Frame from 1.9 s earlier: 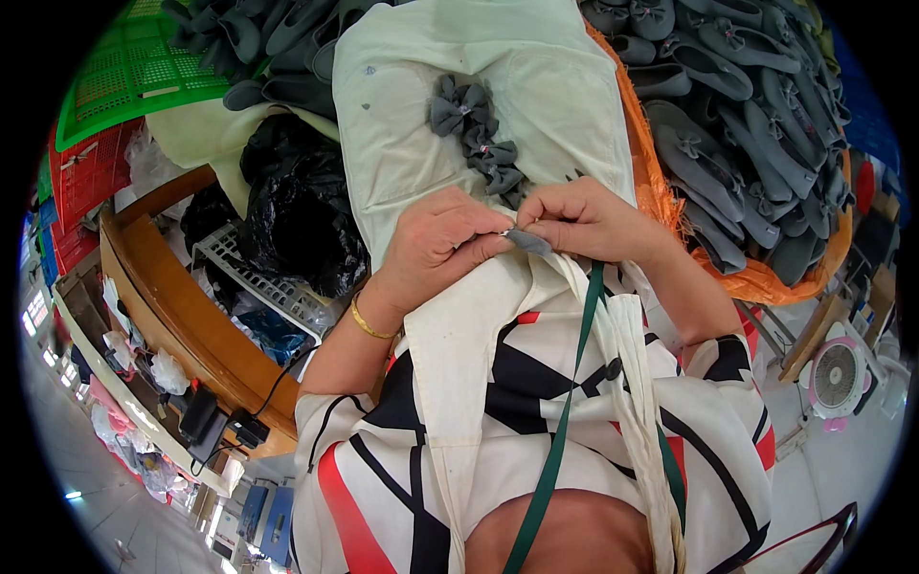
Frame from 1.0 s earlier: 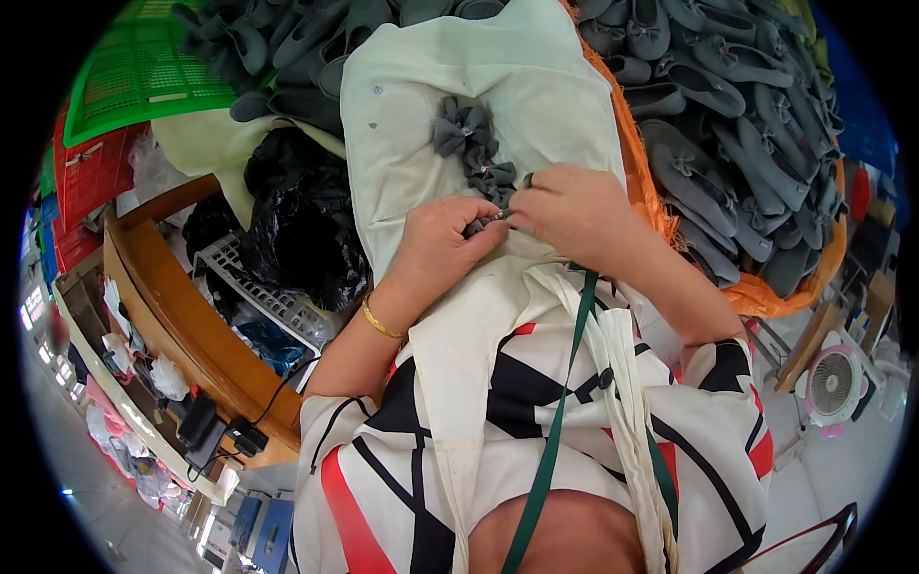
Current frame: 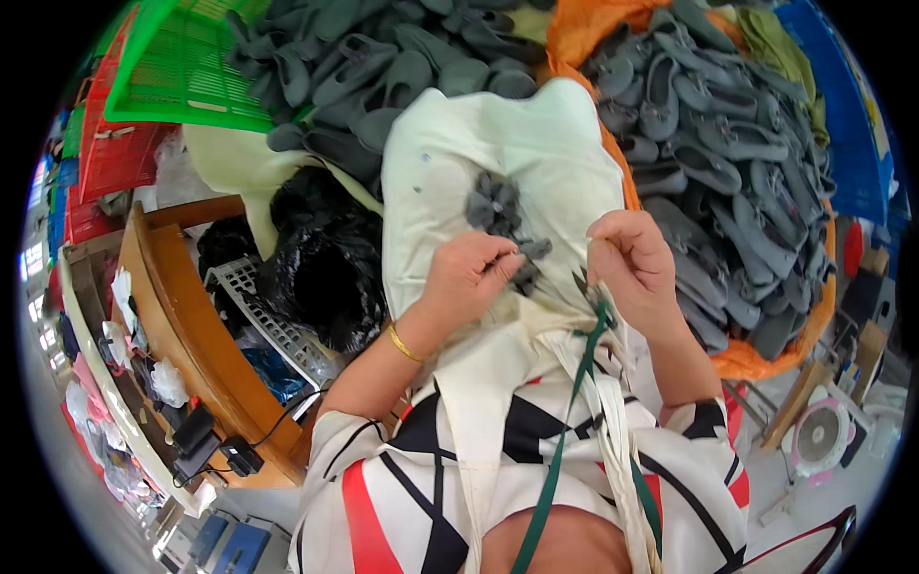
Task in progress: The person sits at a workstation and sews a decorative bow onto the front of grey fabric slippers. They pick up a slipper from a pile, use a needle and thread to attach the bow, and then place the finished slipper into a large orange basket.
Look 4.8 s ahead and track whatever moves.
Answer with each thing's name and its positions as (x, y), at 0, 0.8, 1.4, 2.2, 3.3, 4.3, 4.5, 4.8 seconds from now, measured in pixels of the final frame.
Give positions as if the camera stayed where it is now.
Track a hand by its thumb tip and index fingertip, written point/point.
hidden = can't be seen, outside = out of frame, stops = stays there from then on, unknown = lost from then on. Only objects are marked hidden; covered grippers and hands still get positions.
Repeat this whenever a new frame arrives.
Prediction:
grey fabric bow: (523, 253) (540, 198) (539, 210) (551, 208) (448, 266) (450, 258) stops
grey fabric slipper: hidden (397, 133) (356, 117) (429, 253) (454, 238) stops
sewing needle with thread: (586, 238) hidden hidden hidden (523, 281) (475, 244) stops
left hand: (517, 264)/(513, 253) (374, 140)/(368, 144) (348, 117)/(330, 109) (474, 294)/(451, 272) (442, 240)/(447, 241) (454, 237)/(455, 234) stops
right hand: (591, 264)/(588, 250) (549, 203)/(550, 204) (550, 211)/(548, 213) (572, 216)/(560, 221) (535, 285)/(526, 284) (497, 254)/(487, 245) stops

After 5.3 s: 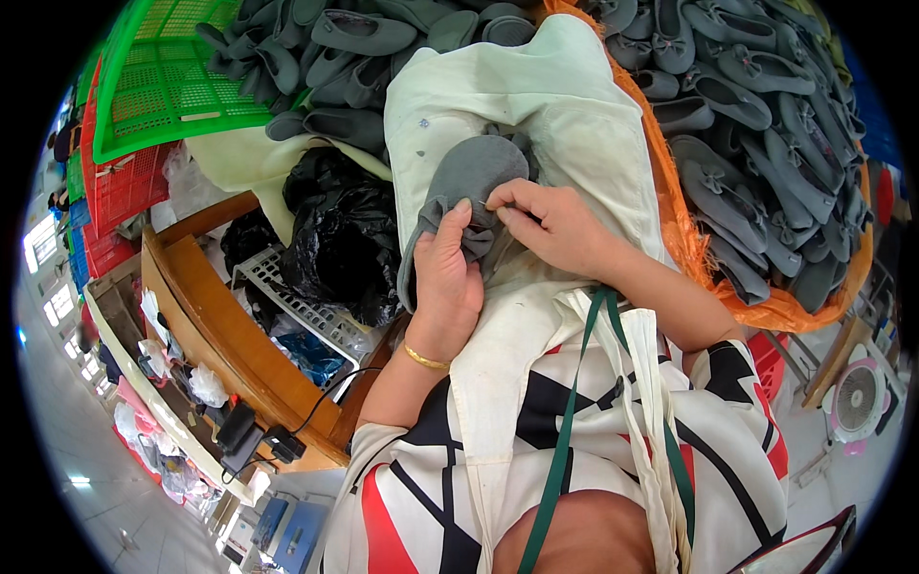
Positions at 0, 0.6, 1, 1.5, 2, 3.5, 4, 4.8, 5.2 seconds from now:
grey fabric bow: (461, 227) (467, 221) (472, 193) (528, 220) (513, 212) (537, 222) stops
grey fabric slipper: (462, 201) (450, 222) (437, 189) (518, 181) (505, 180) stops
sewing needle with thread: (487, 210) (479, 201) (529, 133) (574, 181) (571, 198) (541, 233) (547, 233) (538, 227) (533, 215)
left hand: (463, 204)/(465, 193) (491, 215)/(490, 196) (495, 207)/(498, 205) (526, 230)/(513, 219) (511, 227)/(516, 222) (525, 235)/(522, 222) (532, 233)/(532, 224) stops
right hand: (508, 215)/(501, 205) (493, 195)/(494, 183) (532, 142)/(530, 158) (585, 170)/(576, 181) (583, 198)/(573, 197) (556, 237)/(548, 236) (560, 238)/(551, 238) (544, 227)/(547, 208) (551, 208)/(541, 196)

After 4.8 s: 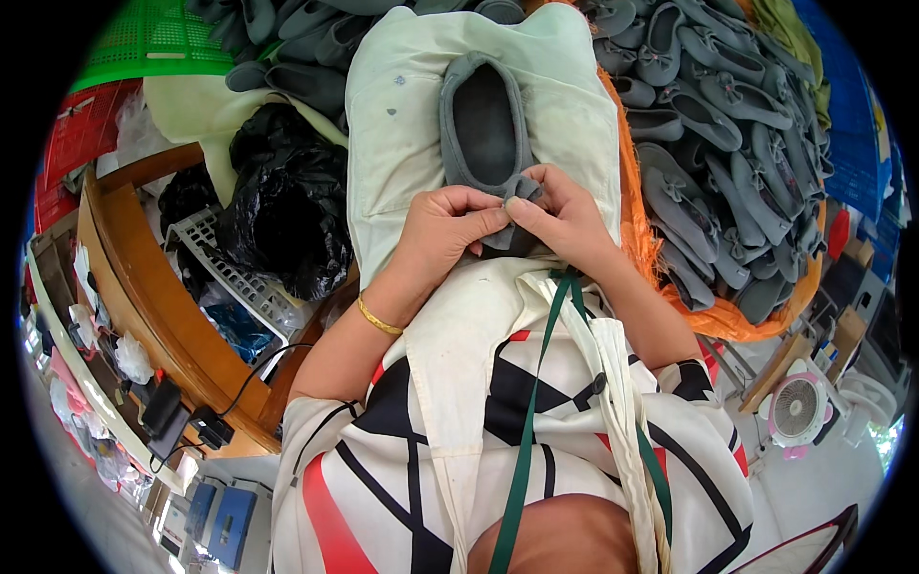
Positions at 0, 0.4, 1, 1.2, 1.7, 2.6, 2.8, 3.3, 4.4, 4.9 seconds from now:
grey fabric bow: (513, 204) (512, 203) (471, 197) (462, 206) (456, 238) (470, 237) stops
grey fabric slipper: (487, 146) (487, 146) (487, 146) (487, 146) (487, 146) (467, 157) (467, 158) (468, 158) (466, 157) (463, 147)
sewing needle with thread: (505, 205) (503, 191) (499, 170) (478, 203) (478, 236) (471, 226) (471, 226) (473, 227) (467, 229) (444, 213)
left hand: (504, 213)/(503, 209) (504, 212)/(504, 207) (468, 208)/(467, 195) (474, 214)/(472, 202) (462, 238)/(467, 226) (450, 246)/(458, 235) (449, 246)/(456, 237) (448, 246)/(456, 236) (455, 245)/(459, 236) (448, 253)/(462, 238)
right hand: (514, 205)/(517, 188) (524, 186)/(513, 174) (504, 193)/(500, 183) (494, 209)/(500, 200) (497, 239)/(496, 237) (494, 232)/(488, 223) (493, 233)/(485, 224) (495, 233)/(486, 227) (478, 223)/(479, 215) (455, 209)/(461, 203)

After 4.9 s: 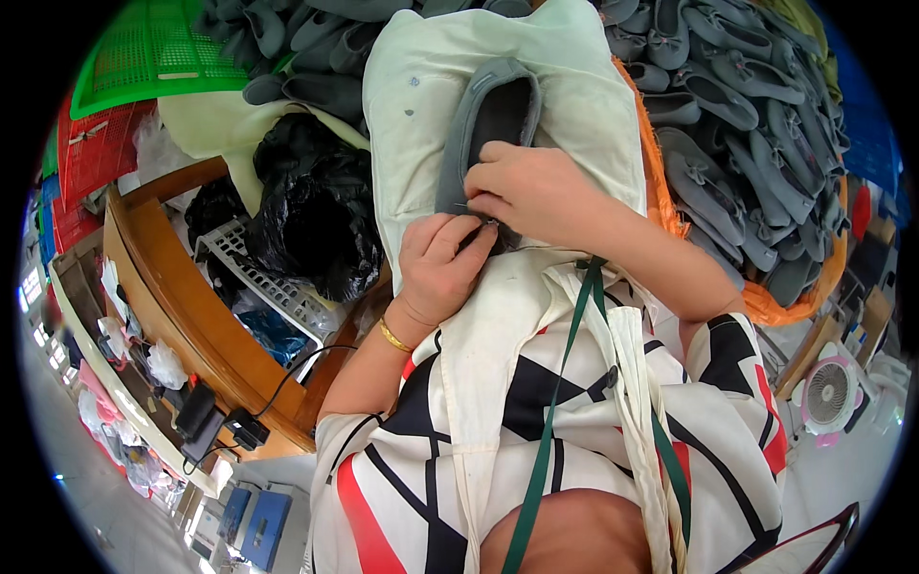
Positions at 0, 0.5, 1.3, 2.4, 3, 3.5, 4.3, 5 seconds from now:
grey fabric bow: (495, 231) (497, 229) (487, 217) (484, 216) (484, 217) (480, 225) (474, 231) (492, 224)
grey fabric slipper: (485, 141) (490, 136) (490, 148) (492, 146) (490, 147) (491, 143) (492, 137) (499, 121)
sewing needle with thread: (471, 207) (460, 150) (499, 212) (490, 211) (489, 212) (481, 207) (468, 206) (446, 143)
left hand: (478, 246)/(491, 229) (482, 236)/(484, 223) (476, 228)/(468, 216) (473, 226)/(471, 220) (474, 226)/(469, 214) (482, 232)/(480, 221) stops
right hand: (482, 202)/(487, 195) (458, 153)/(466, 166) (514, 219)/(519, 215) (511, 230)/(511, 217) (508, 229)/(513, 216) (486, 207)/(496, 199) (477, 210)/(487, 205) (449, 146)/(460, 170)

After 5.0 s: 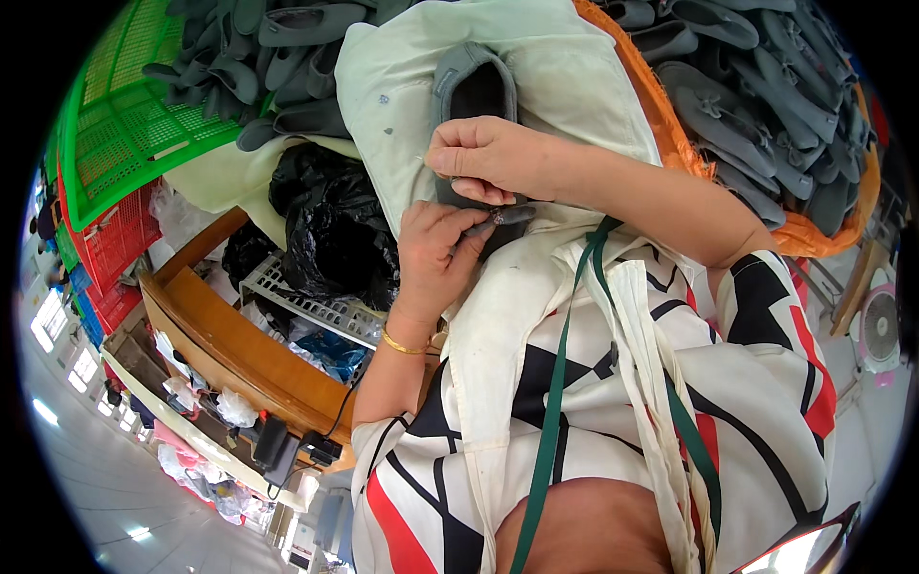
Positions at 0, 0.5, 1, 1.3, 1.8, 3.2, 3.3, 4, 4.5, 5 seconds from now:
grey fabric bow: (500, 218) (501, 220) (487, 203) (504, 171) (489, 154) hidden hidden (496, 175) stops
grey fabric slipper: (474, 115) (476, 116) (471, 144) (486, 99) (469, 99) (442, 79) (428, 75) (477, 117) (483, 139) (408, 134)
small wooden folding table: (856, 287) (856, 287) (856, 287) (856, 287) (856, 287) (857, 267) (855, 271) (859, 289) stops
left hand: (485, 231)/(483, 218) (484, 232)/(484, 217) (473, 214)/(469, 201) (482, 186)/(469, 166) (463, 162)/(449, 160) (432, 141)/(425, 134) (420, 134)/(416, 127) (487, 188)/(463, 138) (495, 233)/(463, 239) (311, 169)/(313, 153)
right hand: (429, 159)/(449, 178) (435, 154)/(457, 172) (427, 111)/(441, 127) (475, 81)/(474, 96) (817, 199)/(815, 197) (842, 280)/(837, 275) (840, 281)/(835, 276) (787, 150)/(792, 140) (516, 93)/(508, 38) (535, 112)/(538, 95)

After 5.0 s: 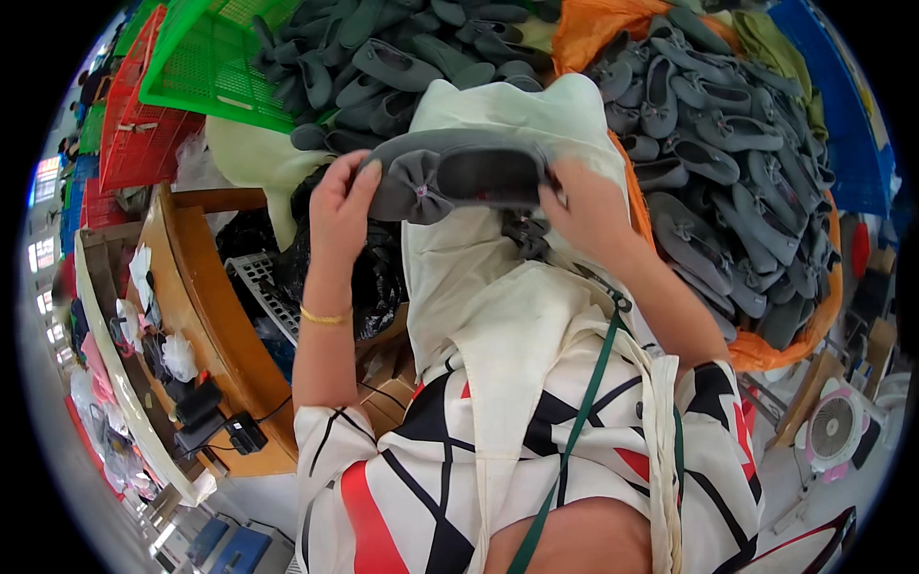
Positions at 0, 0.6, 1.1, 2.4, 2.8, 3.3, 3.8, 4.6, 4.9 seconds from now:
grey fabric bow: (421, 188) (443, 176) (444, 179) (465, 181) (473, 163) (449, 176) (447, 174) (450, 194) (450, 194)
grey fabric slipper: (457, 175) (468, 193) (474, 201) (497, 205) (502, 208) (490, 211) (484, 192) (488, 209) (489, 209)
sewing needle with thread: hidden hidden (461, 194) (555, 181) (516, 195) (499, 162) (474, 224) (473, 191) (472, 192)
left hand: (378, 166)/(382, 157) (454, 185)/(429, 191) (440, 195)/(428, 193) (468, 200)/(462, 182) (509, 170)/(448, 184) (446, 181)/(446, 182) (457, 174)/(439, 194) (450, 190)/(450, 192) (451, 189)/(451, 192)
right hand: (549, 193)/(555, 182) (490, 222)/(502, 213) (468, 201)/(483, 201) (565, 180)/(570, 179) (528, 199)/(530, 190) (502, 172)/(502, 174) (489, 222)/(489, 221) (493, 196)/(491, 193) (492, 197)/(488, 193)

